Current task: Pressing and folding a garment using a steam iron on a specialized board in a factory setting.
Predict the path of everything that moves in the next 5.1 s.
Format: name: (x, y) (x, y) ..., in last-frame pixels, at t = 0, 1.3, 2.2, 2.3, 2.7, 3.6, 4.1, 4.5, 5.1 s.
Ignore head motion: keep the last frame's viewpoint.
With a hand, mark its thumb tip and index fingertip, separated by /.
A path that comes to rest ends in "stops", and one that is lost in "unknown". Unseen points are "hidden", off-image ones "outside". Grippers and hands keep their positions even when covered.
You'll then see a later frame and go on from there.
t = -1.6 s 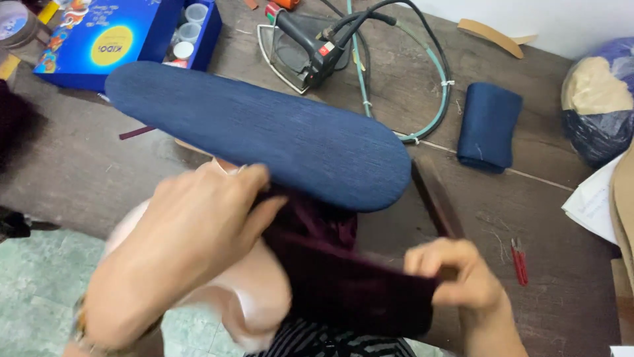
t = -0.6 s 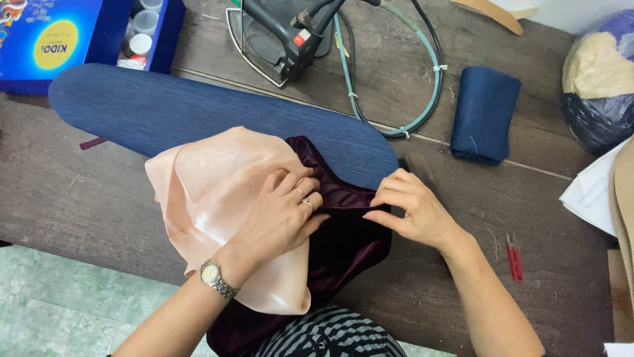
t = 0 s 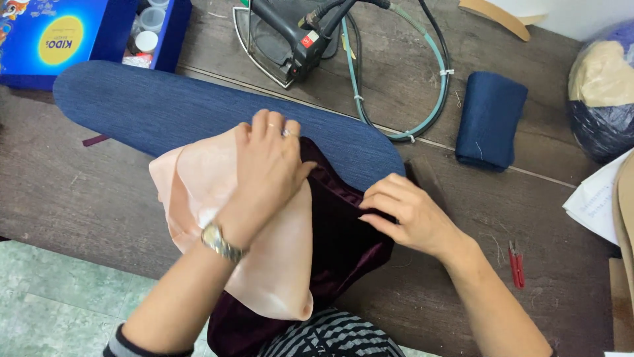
burgundy velvet garment with peach lining: (272, 230) (279, 220) (278, 221) (277, 222) (277, 223) (276, 223) (272, 213) (265, 206) (271, 215)
steam iron with black handle: (283, 38) (283, 38) (283, 38) (283, 38) (283, 38) (283, 38) (283, 38) (278, 35) (390, 68)
left hand: (310, 168)/(292, 142) (331, 211)/(327, 208) (329, 222)/(330, 209) (329, 223)/(329, 210) (335, 222)/(334, 209) (345, 226)/(333, 212) (344, 220)/(335, 209) (337, 213)/(331, 204) (341, 225)/(337, 210)
right hand: (361, 217)/(364, 212) (381, 234)/(383, 216) (381, 237)/(381, 228) (381, 232)/(391, 226) (397, 215)/(383, 197) (384, 212)/(406, 226) (361, 107)/(368, 100) (250, 15)/(266, 24) (380, 23)/(395, 56)

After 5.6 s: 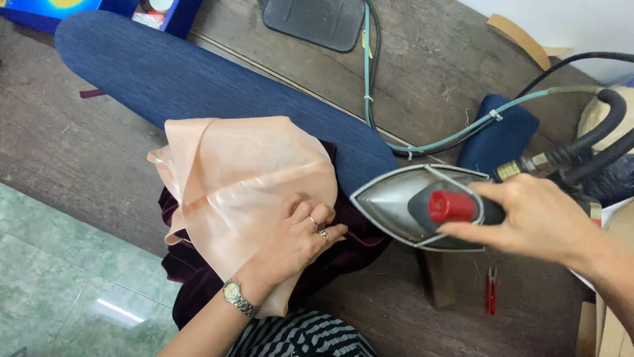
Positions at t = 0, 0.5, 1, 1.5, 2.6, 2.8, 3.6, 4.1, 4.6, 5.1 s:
burgundy velvet garment with peach lining: (266, 213) (266, 220) (266, 221) (262, 220) (227, 192) (230, 192) (252, 215) (225, 244) (185, 278) (246, 300)
steam iron with black handle: (436, 208) (421, 226) (402, 206) (402, 207) (300, 14) (295, 19) (294, 29) stops
left hand: (342, 234)/(348, 226) (321, 153)/(300, 129) (305, 139)/(289, 139) (274, 122)/(264, 129) (255, 114)/(242, 120) (258, 115)/(247, 120) (344, 223)/(349, 219) (206, 279)/(218, 272) (112, 251)/(80, 260) (230, 203)/(229, 193)
right hand: (444, 232)/(460, 219) (416, 250)/(455, 232) (382, 215)/(432, 211) (385, 222)/(406, 200) outside outside/(291, 2) (377, 136)/(368, 139) (354, 191)/(301, 184) (286, 256)/(284, 251) (358, 285)/(352, 279)

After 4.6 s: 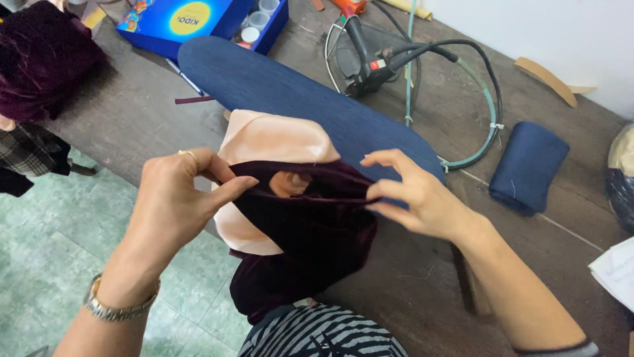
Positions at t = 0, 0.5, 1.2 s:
burgundy velvet garment with peach lining: (295, 213) (332, 246) (332, 228)
left hand: (249, 183)/(228, 186) (329, 162)/(327, 156) (351, 150)/(349, 144)
right hand: (370, 207)/(369, 203) (424, 246)/(418, 241) (408, 222)/(407, 216)

